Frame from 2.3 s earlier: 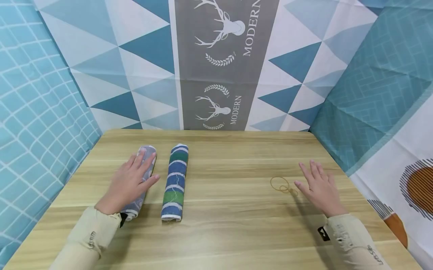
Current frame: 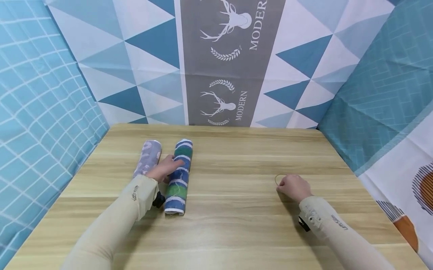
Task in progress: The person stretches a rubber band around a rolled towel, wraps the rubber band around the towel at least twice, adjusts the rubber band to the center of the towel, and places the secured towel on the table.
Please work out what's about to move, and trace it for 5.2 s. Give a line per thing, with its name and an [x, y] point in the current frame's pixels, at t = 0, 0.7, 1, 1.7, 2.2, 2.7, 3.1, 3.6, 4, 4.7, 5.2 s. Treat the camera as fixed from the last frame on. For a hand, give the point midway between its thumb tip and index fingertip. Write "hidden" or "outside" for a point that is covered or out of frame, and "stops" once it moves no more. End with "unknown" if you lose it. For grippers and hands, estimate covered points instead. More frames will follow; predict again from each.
blue and green striped rolled towel: [179, 176] [181, 176] [182, 176] [181, 177] [179, 176] [180, 171] [180, 166] [189, 160] [194, 153] [197, 149] [205, 149]
thin yellow rubber band: [279, 180] [279, 180] [280, 179] [280, 180] [279, 180] [279, 181] [279, 181] [278, 179] [282, 175] [277, 164] [275, 158]
left hand: [173, 160] [175, 169] [177, 170] [179, 168] [175, 165] [174, 152] [174, 151] [188, 142] [197, 145] [206, 147] [212, 142]
right hand: [277, 190] [277, 188] [277, 189] [281, 190] [283, 186] [284, 186] [281, 184] [279, 176] [282, 173] [278, 161] [275, 155]

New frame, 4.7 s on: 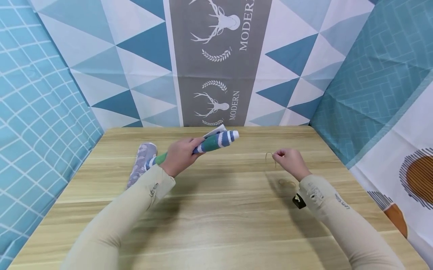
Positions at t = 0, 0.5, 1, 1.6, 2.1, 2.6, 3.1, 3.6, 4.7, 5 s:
blue and green striped rolled towel: [191, 149] [199, 148] [202, 152] [207, 149] [210, 151] [212, 152] [214, 150] [222, 147] [222, 162] [222, 163]
thin yellow rubber band: [271, 160] [268, 154] [262, 150] [255, 144] [252, 141] [253, 142] [244, 139] [240, 136] [231, 143] [233, 133]
left hand: [201, 147] [206, 141] [214, 145] [215, 143] [217, 145] [223, 146] [219, 143] [222, 142] [224, 147] [223, 142]
right hand: [272, 157] [268, 152] [260, 146] [253, 139] [251, 133] [246, 135] [245, 138] [238, 138] [234, 139] [237, 134]

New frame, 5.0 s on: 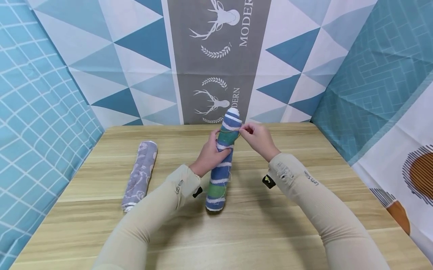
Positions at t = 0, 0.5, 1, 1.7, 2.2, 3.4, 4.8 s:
blue and green striped rolled towel: [223, 160] [222, 163] [219, 161] [206, 155] [205, 158] [207, 171] [202, 171]
thin yellow rubber band: [233, 130] [234, 130] [232, 132] [220, 136] [226, 134] [229, 147] [231, 147]
left hand: [223, 139] [223, 140] [219, 135] [202, 130] [201, 133] [211, 144] [208, 148]
right hand: [237, 132] [241, 129] [237, 133] [230, 147] [242, 141] [233, 156] [249, 149]

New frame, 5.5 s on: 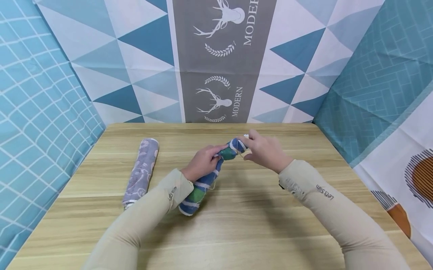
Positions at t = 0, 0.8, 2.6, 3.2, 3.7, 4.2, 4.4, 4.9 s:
blue and green striped rolled towel: [211, 171] [221, 176] [226, 172] [227, 172] [222, 164] [215, 166] stops
thin yellow rubber band: [237, 149] [247, 157] [241, 153] [239, 148] [234, 143] [228, 149] [229, 148] [227, 144]
left hand: [220, 151] [230, 163] [227, 154] [233, 148] [226, 140] [218, 139] [219, 139] [216, 136]
right hand: [237, 151] [250, 157] [224, 158] [225, 154] [224, 150] [225, 172] [223, 175] [236, 157]

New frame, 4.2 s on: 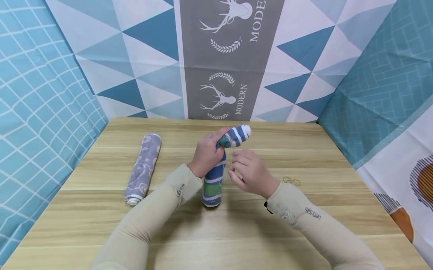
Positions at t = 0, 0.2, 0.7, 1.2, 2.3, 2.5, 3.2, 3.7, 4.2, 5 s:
blue and green striped rolled towel: [217, 164] [218, 165] [216, 165] [214, 165] [213, 166] [213, 167] [213, 166] [214, 172] [219, 172] [221, 171]
thin yellow rubber band: [232, 146] [232, 145] [231, 142] [231, 140] [232, 146] [231, 146] [236, 139] [242, 150] [244, 158] [247, 153]
left hand: [222, 136] [222, 136] [220, 133] [218, 134] [218, 135] [219, 138] [221, 138] [229, 147] [235, 156] [236, 154]
right hand: [228, 169] [226, 173] [240, 155] [250, 152] [236, 168] [236, 162] [256, 144] [246, 152] [244, 161] [244, 156]

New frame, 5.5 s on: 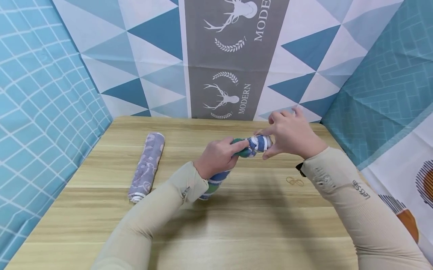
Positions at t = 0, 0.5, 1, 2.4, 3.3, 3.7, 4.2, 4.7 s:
blue and green striped rolled towel: [225, 165] [232, 170] [235, 171] [243, 161] [249, 160] [258, 155] [244, 157] [242, 160]
thin yellow rubber band: [253, 146] [260, 155] [254, 148] [244, 139] [247, 134] [244, 138] [234, 139] [231, 144]
left hand: [239, 147] [245, 154] [242, 147] [239, 145] [241, 143] [231, 132] [227, 132] [224, 138]
right hand: [258, 149] [271, 163] [245, 154] [245, 139] [246, 128] [236, 134] [230, 135] [232, 146]

